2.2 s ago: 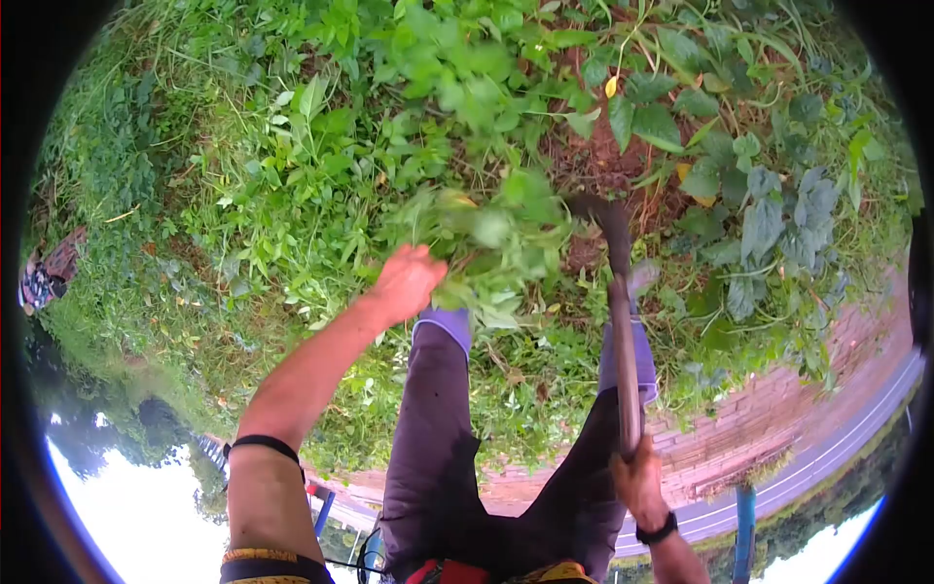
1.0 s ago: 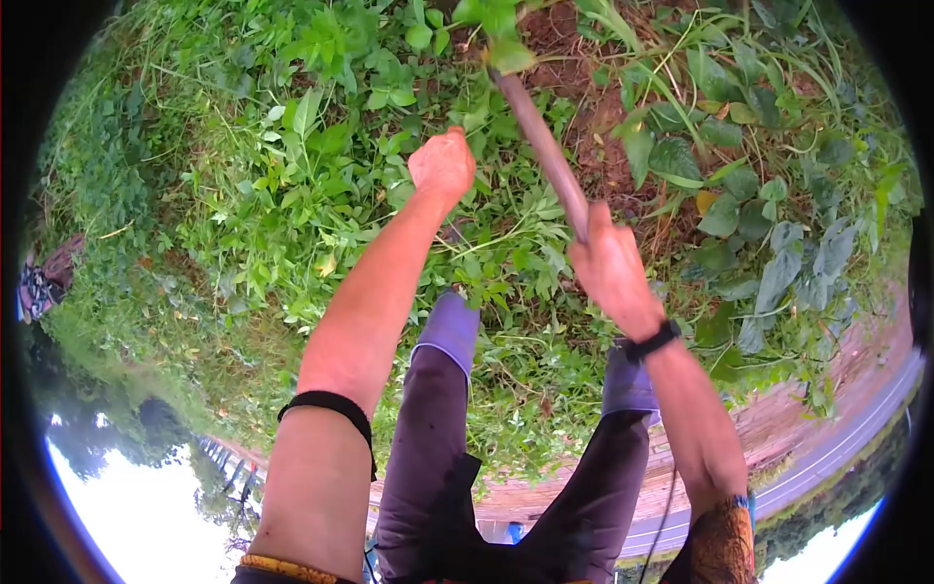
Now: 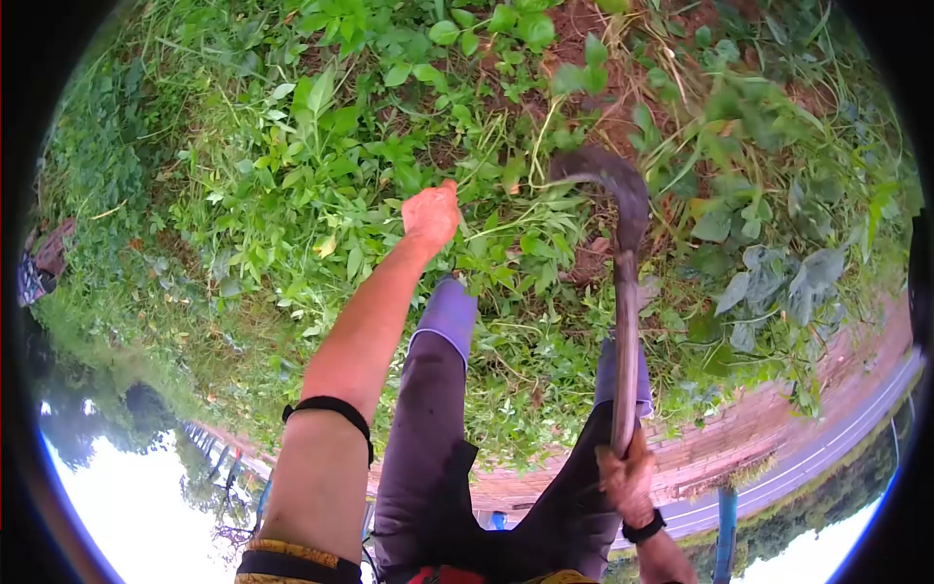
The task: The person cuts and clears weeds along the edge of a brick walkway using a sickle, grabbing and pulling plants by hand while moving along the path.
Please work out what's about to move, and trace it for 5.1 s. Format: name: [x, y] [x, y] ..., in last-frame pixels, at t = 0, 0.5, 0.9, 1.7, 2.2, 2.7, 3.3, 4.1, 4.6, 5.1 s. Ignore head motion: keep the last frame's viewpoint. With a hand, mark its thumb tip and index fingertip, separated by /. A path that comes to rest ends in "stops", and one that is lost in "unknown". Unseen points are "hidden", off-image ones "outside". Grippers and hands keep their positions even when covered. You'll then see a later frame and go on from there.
sickle with wooden handle: [626, 285] [686, 300] [500, 161] [583, 208] [522, 338] [512, 328] [360, 538] outside [610, 583] [560, 526]
bunch of leafy weed stems: [485, 172] [484, 166] [471, 176] [477, 180] [375, 315] [297, 373] hidden hidden hidden hidden
left hand: [447, 204]/[446, 198] [453, 199]/[446, 197] [446, 199]/[441, 198] [426, 215]/[429, 213] [316, 366]/[315, 364] [291, 416]/[279, 400] [285, 440]/[288, 429] [225, 443]/[231, 443] [221, 427]/[227, 432] [216, 428]/[224, 434]
right hand: [603, 443]/[619, 443] [623, 471]/[641, 458] [562, 263]/[569, 252] [637, 342]/[644, 315] [586, 467]/[603, 451] [543, 517]/[562, 512] outside outside outside [516, 552]/[524, 545]

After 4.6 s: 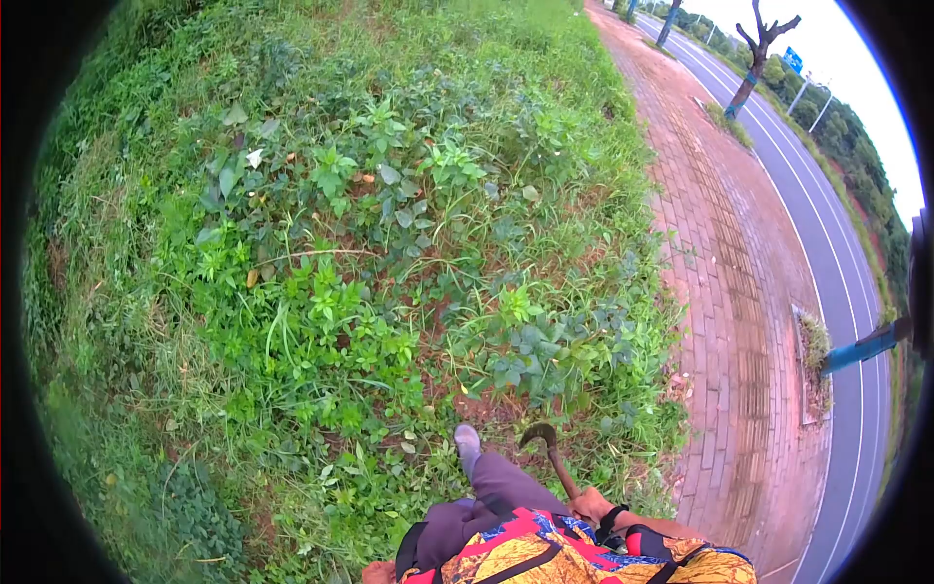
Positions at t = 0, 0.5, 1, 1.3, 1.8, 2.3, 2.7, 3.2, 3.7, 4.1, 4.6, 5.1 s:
sickle with wooden handle: [558, 461] [566, 495] [530, 468] [536, 473] [496, 424] [441, 388] [457, 361] [424, 374] [428, 380] [433, 365] [420, 361] [377, 384]
left hand: [388, 555]/[392, 558] [386, 542]/[391, 544] [384, 560]/[389, 560] [381, 564]/[388, 565] [379, 562]/[379, 554] [384, 560]/[384, 552] [374, 530]/[375, 526] [354, 423]/[356, 422] [397, 414]/[406, 400] [385, 365]/[383, 353] [364, 396]/[366, 371] [361, 386]/[362, 358]
right hand: [567, 509]/[575, 514] [577, 527]/[588, 528] [567, 525]/[581, 521] [571, 511]/[581, 508] [538, 469]/[546, 469] [487, 414]/[493, 414] [493, 387]/[498, 385] [457, 408]/[460, 407] [442, 423]/[449, 421] [451, 413]/[456, 409] [420, 409]/[427, 410] [396, 419]/[401, 419]

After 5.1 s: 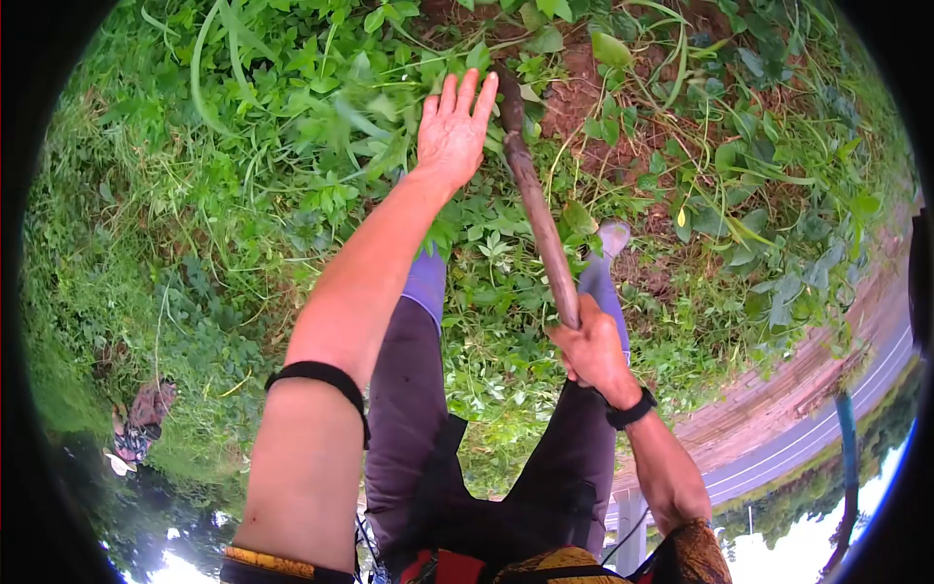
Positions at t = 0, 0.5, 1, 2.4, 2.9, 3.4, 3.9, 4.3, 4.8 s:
sickle with wooden handle: [525, 178] [539, 120] [521, 118] [377, 97] [475, 174] [355, 159] [364, 155] [370, 159] [528, 294]
bunch of weeds and grass: [430, 146] [442, 143] [424, 167] [346, 139] [360, 167] [290, 171] [303, 174] [332, 193] [387, 258]
left hand: [470, 145]/[490, 77] [453, 143]/[456, 131] [417, 166]/[420, 153] [364, 131]/[358, 111] [369, 196]/[370, 182] [329, 154]/[322, 102] [315, 165]/[319, 154] [362, 211]/[359, 193] [387, 284]/[393, 251]
right hand: [558, 326]/[569, 322] [583, 257]/[594, 246] [564, 264]/[577, 247] [471, 181]/[473, 167] [553, 297]/[561, 281] [416, 223]/[424, 211] [461, 222]/[459, 202] [470, 258]/[471, 239] [598, 462]/[610, 450]

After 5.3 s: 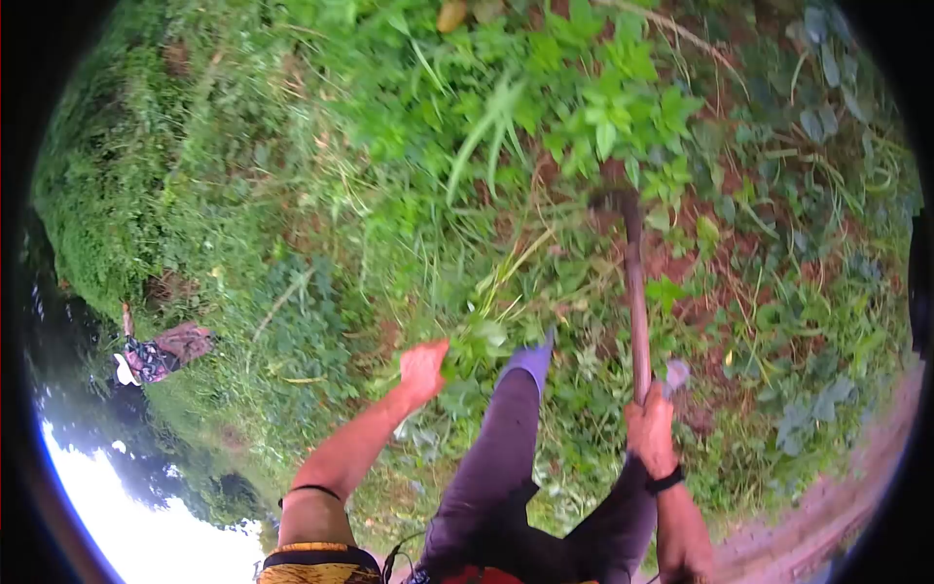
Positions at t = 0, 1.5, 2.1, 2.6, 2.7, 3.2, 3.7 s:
sickle with wooden handle: [635, 285] [628, 299] [647, 363] [652, 363] [632, 390] [625, 310] [617, 349]
handful of grass and weeds: hidden [588, 275] [602, 300] [609, 315] [597, 331] [574, 303] [578, 307]
left hand: [438, 372]/[443, 349] [585, 298]/[581, 282] [581, 308]/[583, 306] [588, 332]/[589, 332] [581, 346]/[583, 345] [553, 298]/[564, 260] [565, 303]/[559, 289]
right hand: [635, 411]/[646, 409] [636, 384]/[643, 381] [627, 455]/[640, 451] [633, 469]/[645, 462] [628, 490]/[641, 484] [635, 415]/[646, 407] [638, 434]/[647, 427]

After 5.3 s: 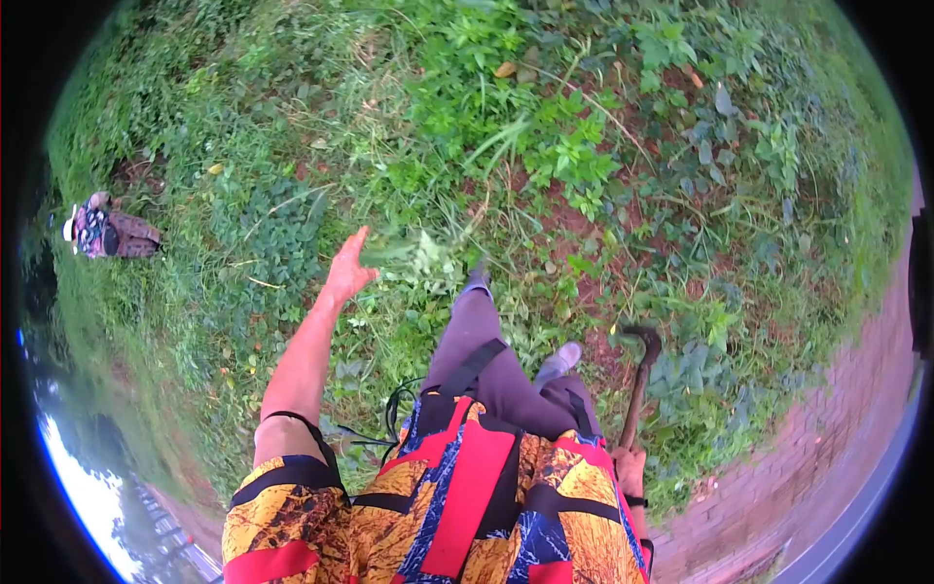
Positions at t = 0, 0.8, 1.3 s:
sickle with wooden handle: [641, 383] [639, 427] hidden
left hand: [377, 275]/[366, 228] [415, 325]/[420, 321] unknown
right hand: [616, 453]/[615, 455] [604, 470]/[603, 473] unknown

